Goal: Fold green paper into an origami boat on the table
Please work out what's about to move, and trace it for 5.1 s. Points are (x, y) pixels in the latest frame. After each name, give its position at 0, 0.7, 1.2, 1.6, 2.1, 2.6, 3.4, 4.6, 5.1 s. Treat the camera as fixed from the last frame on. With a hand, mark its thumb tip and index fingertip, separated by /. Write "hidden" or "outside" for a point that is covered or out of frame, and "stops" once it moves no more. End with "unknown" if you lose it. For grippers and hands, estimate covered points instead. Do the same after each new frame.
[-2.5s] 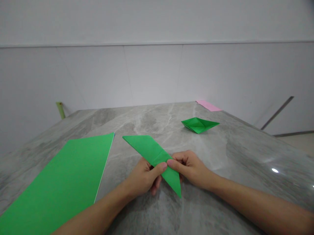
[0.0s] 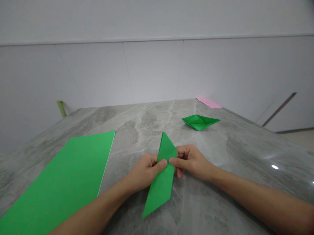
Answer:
green origami boat: (162, 175) (158, 195) (164, 154) (167, 153) (169, 160) (165, 163) (165, 166) (202, 126) (182, 146)
green origami boat: (200, 122) (200, 122) (200, 122) (200, 122) (200, 122) (200, 122) (200, 122) (189, 120) (164, 149)
left hand: (171, 162)/(172, 176) (171, 179)/(161, 188) (165, 159)/(165, 168) (171, 166)/(179, 154) (172, 166)/(172, 143) (167, 157)/(168, 158) (163, 157)/(161, 164) (157, 151)/(156, 149) (162, 159)/(163, 144)
right hand: (167, 163)/(174, 169) (171, 154)/(179, 167) (175, 139)/(174, 139) (168, 153)/(166, 141) (171, 155)/(164, 149) (169, 154)/(165, 156) (167, 160)/(164, 159) (207, 119)/(210, 123) (183, 136)/(184, 138)

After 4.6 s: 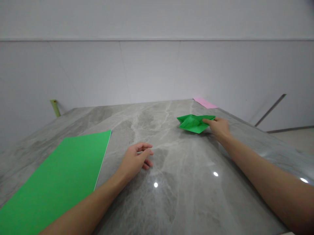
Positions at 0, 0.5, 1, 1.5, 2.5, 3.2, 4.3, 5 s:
green origami boat: (197, 125) (178, 145) (177, 137) (177, 140) (170, 145) (167, 148) (163, 147) (162, 145)
green origami boat: (185, 120) (160, 148) (166, 153) (164, 156) (162, 157) (163, 159) (163, 153) (162, 151)
left hand: (153, 151)/(152, 148) (158, 159)/(158, 144) (159, 157)/(158, 157) (159, 158)/(157, 156) (157, 159)/(158, 139) (158, 161)/(164, 146) (153, 149)/(150, 144) (150, 145)/(147, 144)
right hand: (203, 119)/(205, 123) (178, 135)/(179, 138) (185, 131)/(187, 136) (185, 132)/(184, 133) (175, 140)/(165, 135) (170, 147)/(164, 146) (175, 141)/(172, 143) (174, 141)/(170, 143)

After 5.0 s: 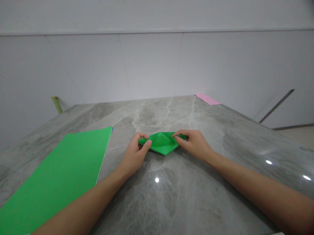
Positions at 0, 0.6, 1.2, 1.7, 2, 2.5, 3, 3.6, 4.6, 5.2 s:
green origami boat: (163, 142) (163, 146) (161, 139) (161, 142) (161, 142) (164, 147) (159, 147) (159, 147) (161, 131) (163, 137)
green origami boat: (163, 148) (163, 149) (161, 144) (161, 146) (161, 146) (164, 150) (159, 148) (160, 149) (161, 132) (163, 140)
left hand: (151, 141)/(148, 141) (154, 143)/(144, 140) (151, 142)/(151, 138) (150, 144)/(154, 141) (150, 144)/(153, 142) (156, 157)/(161, 140) (154, 147)/(156, 140) (164, 150)/(158, 142) (162, 137)/(156, 133) (160, 144)/(158, 132)
right hand: (176, 137)/(172, 139) (173, 138)/(181, 144) (172, 141)/(171, 137) (171, 142)/(168, 144) (172, 142)/(169, 145) (169, 153)/(163, 134) (171, 142)/(168, 145) (167, 146)/(169, 150) (179, 129)/(183, 135) (172, 143)/(169, 137)

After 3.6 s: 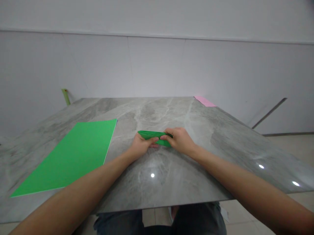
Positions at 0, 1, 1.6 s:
green origami boat: (157, 137) (160, 124) (160, 130)
green origami boat: (157, 138) (160, 125) (160, 132)
left hand: (160, 139)/(156, 133) (159, 129)/(155, 126) (158, 135)/(157, 125)
right hand: (163, 137)/(165, 140) (174, 123)/(177, 128) (168, 135)/(165, 130)

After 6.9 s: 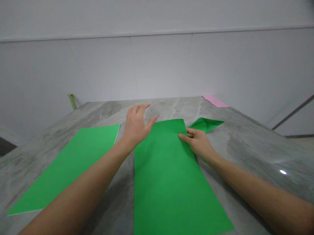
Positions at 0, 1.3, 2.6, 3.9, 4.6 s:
green paper sheet: (168, 171) (165, 162) (166, 162) (159, 150) (159, 150)
left hand: (155, 119)/(152, 109) (145, 131)/(144, 130) (140, 132)/(138, 121) (135, 133)/(139, 128) (137, 138)/(140, 134)
right hand: (177, 136)/(176, 135) (180, 131)/(180, 132) (181, 130)/(182, 132) (183, 133)/(180, 131) (180, 133)/(182, 124)

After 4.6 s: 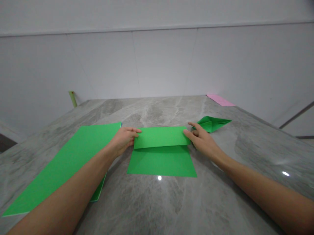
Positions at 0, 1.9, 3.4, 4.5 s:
left hand: (140, 136)/(142, 132) (150, 166)/(167, 162) (138, 136)/(138, 134) (141, 140)/(141, 133)
right hand: (185, 132)/(186, 123) (182, 138)/(181, 128) (182, 139)/(179, 131) (182, 144)/(180, 126)

